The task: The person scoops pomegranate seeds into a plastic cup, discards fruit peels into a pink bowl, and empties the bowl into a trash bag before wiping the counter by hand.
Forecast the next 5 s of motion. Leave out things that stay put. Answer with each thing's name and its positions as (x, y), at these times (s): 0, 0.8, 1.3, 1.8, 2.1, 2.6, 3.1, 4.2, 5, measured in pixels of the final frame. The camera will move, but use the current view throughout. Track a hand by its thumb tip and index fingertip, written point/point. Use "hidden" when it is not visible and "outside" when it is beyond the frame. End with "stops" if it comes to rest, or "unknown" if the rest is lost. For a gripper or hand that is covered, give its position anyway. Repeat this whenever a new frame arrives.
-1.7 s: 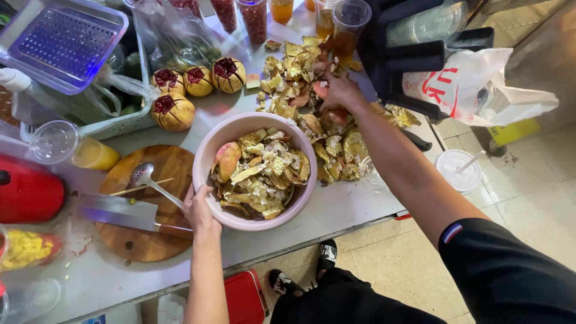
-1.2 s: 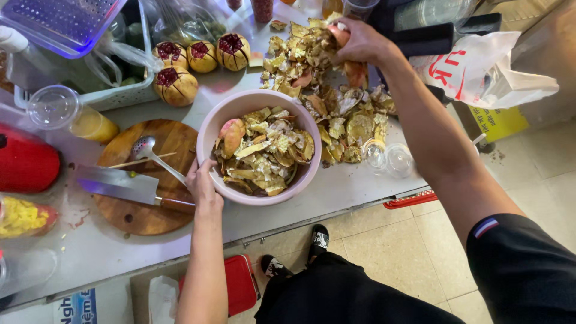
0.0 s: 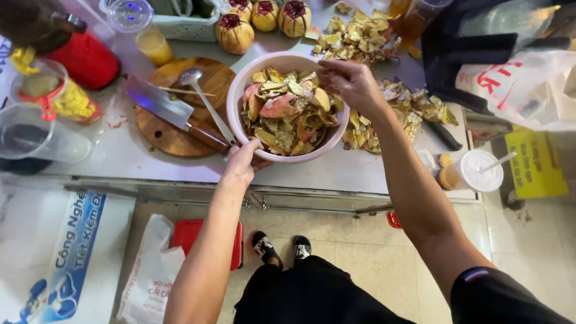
pink plastic bowl: (288, 106) (81, 287) outside (56, 302) (136, 249) (220, 222) (170, 249) outside outside
white sack with red print: (151, 274) (151, 274) (151, 274) (151, 274) (151, 274) (161, 286) (135, 309) outside outside
handful of pomegranate peels: (286, 101) (98, 259) outside (86, 278) (153, 239) (232, 223) (184, 247) outside outside
left hand: (259, 141)/(259, 138) outside/(108, 323) outside outside (143, 310)/(147, 305) (167, 240)/(169, 240) (143, 308)/(123, 298) outside outside
right hand: (331, 72)/(322, 59) (84, 222)/(58, 212) outside (112, 304)/(110, 296) (170, 253)/(168, 247) (244, 227)/(242, 222) (194, 243)/(194, 240) outside outside

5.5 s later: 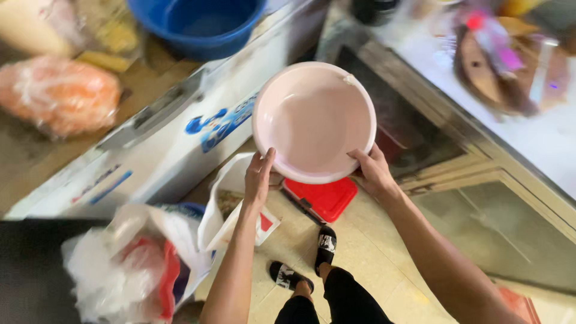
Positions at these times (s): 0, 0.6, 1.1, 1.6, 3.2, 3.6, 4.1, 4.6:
pink plastic bowl: (314, 122) (486, 140) (531, 140) (533, 126) outside outside outside outside
left hand: (270, 161)/(259, 152) (572, 145)/(537, 136) outside outside outside outside outside outside
right hand: (351, 153)/(352, 140) outside outside outside outside outside outside outside

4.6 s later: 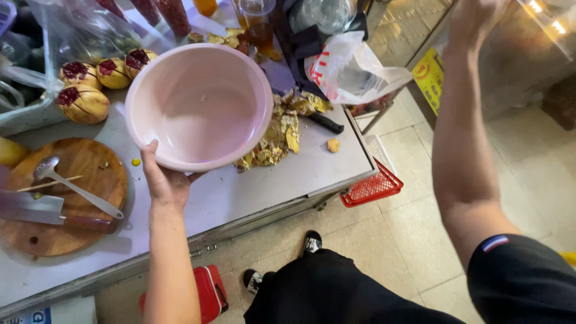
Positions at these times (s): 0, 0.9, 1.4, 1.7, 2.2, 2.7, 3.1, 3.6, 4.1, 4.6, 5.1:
pink plastic bowl: (199, 107) (207, 134) (199, 135) (199, 135) hidden hidden hidden hidden hidden hidden hidden
black-handled knife: (322, 121) (337, 134) (425, 188) (560, 240) outside outside outside outside outside hidden hidden
left hand: (153, 144)/(163, 129) (126, 189)/(150, 169) (250, 179)/(238, 162) (557, 260)/(548, 251) outside outside outside outside outside outside outside
right hand: outside (350, 168)/(355, 158) (445, 228)/(434, 216) outside/(570, 280) outside outside outside outside unknown

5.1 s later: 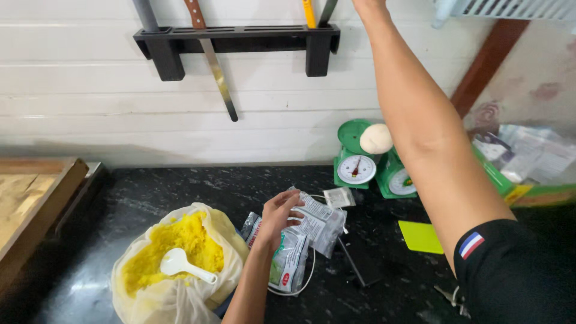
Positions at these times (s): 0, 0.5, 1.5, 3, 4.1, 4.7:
empty plastic sugar bags: (297, 236) (297, 236) (297, 236) (307, 224) (182, 269) outside
white charging cable: (306, 281) (306, 281) (357, 243) (384, 286) (384, 286) hidden
black phone: (362, 259) (362, 259) (379, 273) hidden hidden hidden
left hand: (296, 197)/(299, 192) (277, 232)/(277, 229) (347, 280)/(350, 270) (335, 270)/(331, 244) outside unknown
right hand: outside/(350, 3) (316, 120)/(317, 115) (362, 266)/(390, 241) (328, 226)/(324, 219) (208, 286)/(198, 281) unknown

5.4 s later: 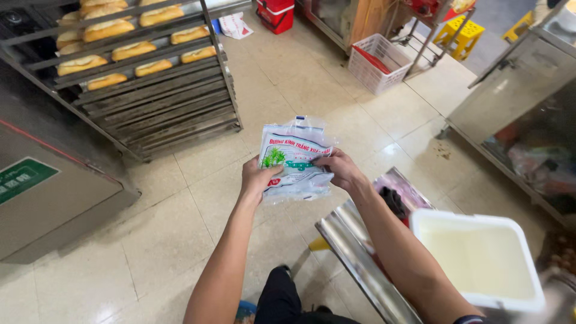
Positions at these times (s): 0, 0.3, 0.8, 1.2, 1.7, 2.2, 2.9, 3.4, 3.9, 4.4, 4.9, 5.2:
white sack with red print: (236, 25) (236, 25) (236, 25) (236, 25) (236, 25) (236, 25) (246, 24) (241, 18) (247, 18) (247, 18) (247, 18) hidden
empty plastic sugar bags: (296, 162) (285, 85) outside outside outside outside outside outside hidden hidden hidden hidden
left hand: (282, 166)/(274, 154) (268, 92)/(270, 89) outside outside outside outside outside outside outside outside outside outside
right hand: (315, 162)/(310, 154) (300, 85)/(292, 82) outside outside outside outside outside outside outside outside outside outside

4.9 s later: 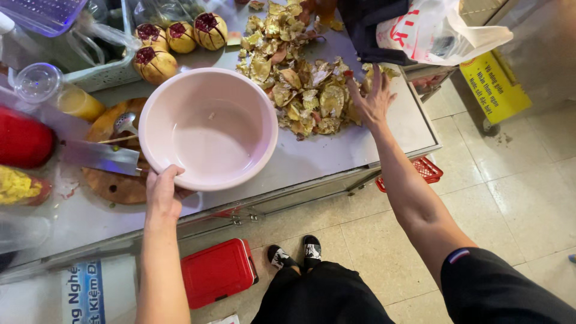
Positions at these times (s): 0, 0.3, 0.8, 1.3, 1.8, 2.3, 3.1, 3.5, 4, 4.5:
pink plastic bowl: (208, 129) (208, 132) (218, 118) (212, 124) (201, 114) (202, 99) (218, 79) (217, 77) (207, 96) (190, 105)
plastic cup of amber drink: (326, 9) (326, 9) (326, 9) (326, 9) (326, 9) outside outside outside outside outside
handful of pomegranate peels: (335, 95) (305, 84) (250, 62) (213, 136) (214, 115) (218, 97) (226, 72) (227, 68) (219, 90) (205, 100)
left hand: (181, 169)/(173, 152) (174, 162)/(168, 148) (182, 144)/(175, 126) (174, 152)/(171, 136) (167, 146)/(165, 135) (173, 133)/(165, 120) (181, 105)/(176, 93) (180, 104)/(177, 93) (173, 126)/(169, 117) (165, 140)/(156, 130)
right hand: (348, 86)/(376, 66) (299, 104)/(308, 77) (264, 88)/(277, 59) (322, 69)/(334, 58) (325, 32)/(330, 29) outside outside outside (269, 13)/outside (256, 13)/(259, 1)

